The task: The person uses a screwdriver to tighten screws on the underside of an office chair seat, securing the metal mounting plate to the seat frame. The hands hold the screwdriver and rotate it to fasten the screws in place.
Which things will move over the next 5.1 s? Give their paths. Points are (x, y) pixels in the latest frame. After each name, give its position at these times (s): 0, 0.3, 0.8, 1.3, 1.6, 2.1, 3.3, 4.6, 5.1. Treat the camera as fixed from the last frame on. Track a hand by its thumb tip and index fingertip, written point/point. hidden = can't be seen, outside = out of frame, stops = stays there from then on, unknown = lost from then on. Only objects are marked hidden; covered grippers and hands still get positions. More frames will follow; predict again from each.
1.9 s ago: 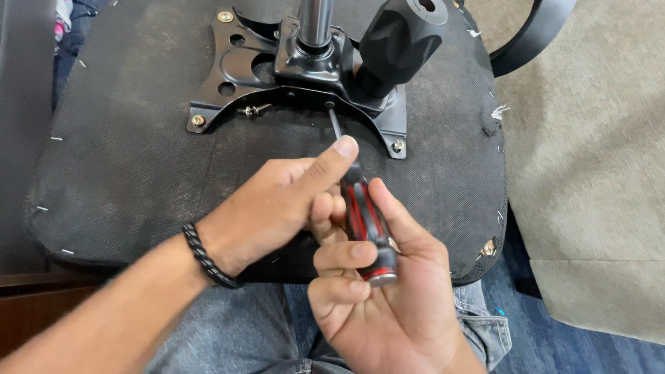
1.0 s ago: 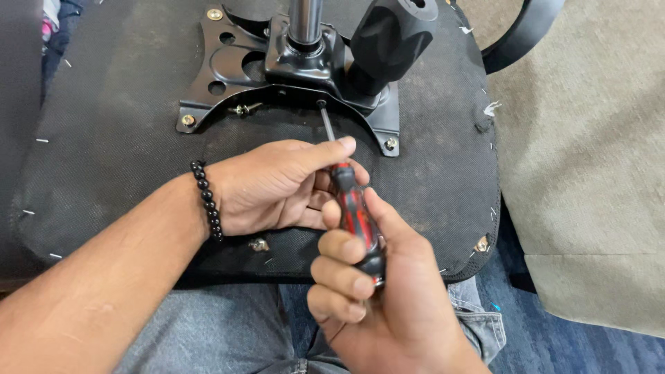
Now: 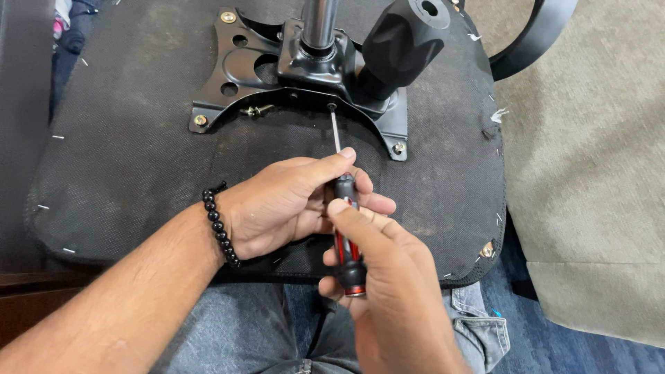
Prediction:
left hand: (348, 147)/(369, 190) (335, 144)/(360, 171) (335, 141)/(355, 157) (349, 131)/(360, 147) (354, 137)/(361, 150) (346, 144)/(347, 168) (340, 141)/(347, 168) (338, 157)/(344, 175) (340, 154)/(345, 173)
right hand: (344, 202)/(331, 215) (369, 197)/(332, 216) (361, 203)/(321, 225) (368, 179)/(315, 206) (361, 190)/(325, 243) (353, 189)/(329, 237) (356, 192)/(332, 228) (332, 217)/(342, 224) (349, 206)/(332, 229)

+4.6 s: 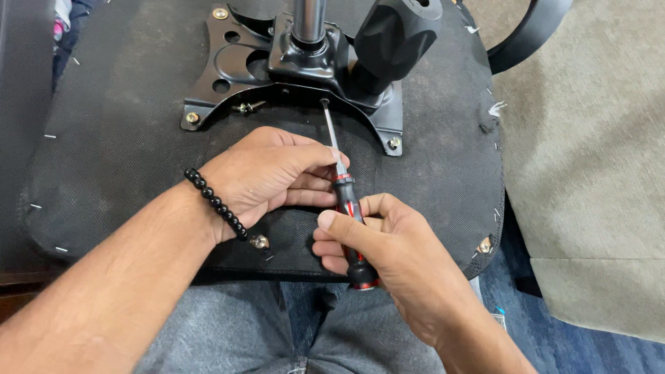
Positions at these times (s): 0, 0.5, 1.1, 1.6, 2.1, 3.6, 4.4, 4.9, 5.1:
left hand: (335, 153)/(343, 172) (338, 150)/(343, 169) (342, 142)/(343, 162) (341, 144)/(344, 161) (331, 137)/(345, 162) (360, 164)/(357, 197) (352, 177)/(352, 194) stops
right hand: (330, 214)/(341, 222) (347, 203)/(330, 226) (344, 198)/(321, 231) (320, 220)/(338, 233) (322, 217)/(343, 236) (360, 188)/(350, 189) (376, 192)/(345, 222) (373, 209)/(351, 228) (380, 196)/(344, 228)

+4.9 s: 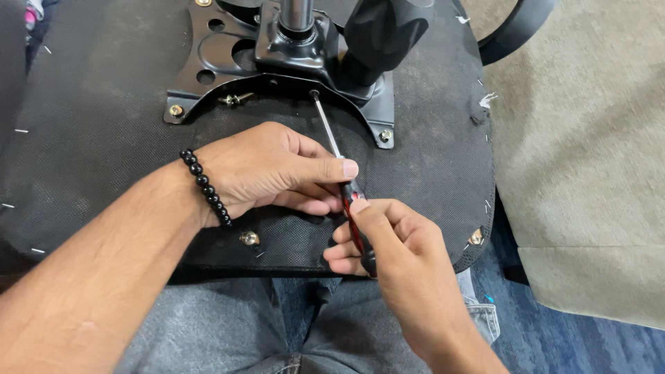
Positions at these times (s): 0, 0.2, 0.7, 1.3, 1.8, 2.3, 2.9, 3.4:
red and black screwdriver: (348, 190) (350, 190) (340, 191) (338, 192) (339, 190) (335, 191) (341, 190) (341, 193)
left hand: (349, 166)/(348, 187) (349, 168)/(347, 190) (352, 165)/(339, 187) (342, 172)/(344, 184) (342, 165)/(341, 182) (340, 160)/(339, 180) (337, 154)/(341, 173) (356, 171)/(337, 187)
right hand: (366, 203)/(344, 223) (373, 190)/(337, 223) (348, 203)/(326, 241) (349, 202)/(341, 229) (348, 206)/(336, 227) (329, 206)/(336, 218) (340, 210)/(343, 219) (335, 204)/(345, 223)

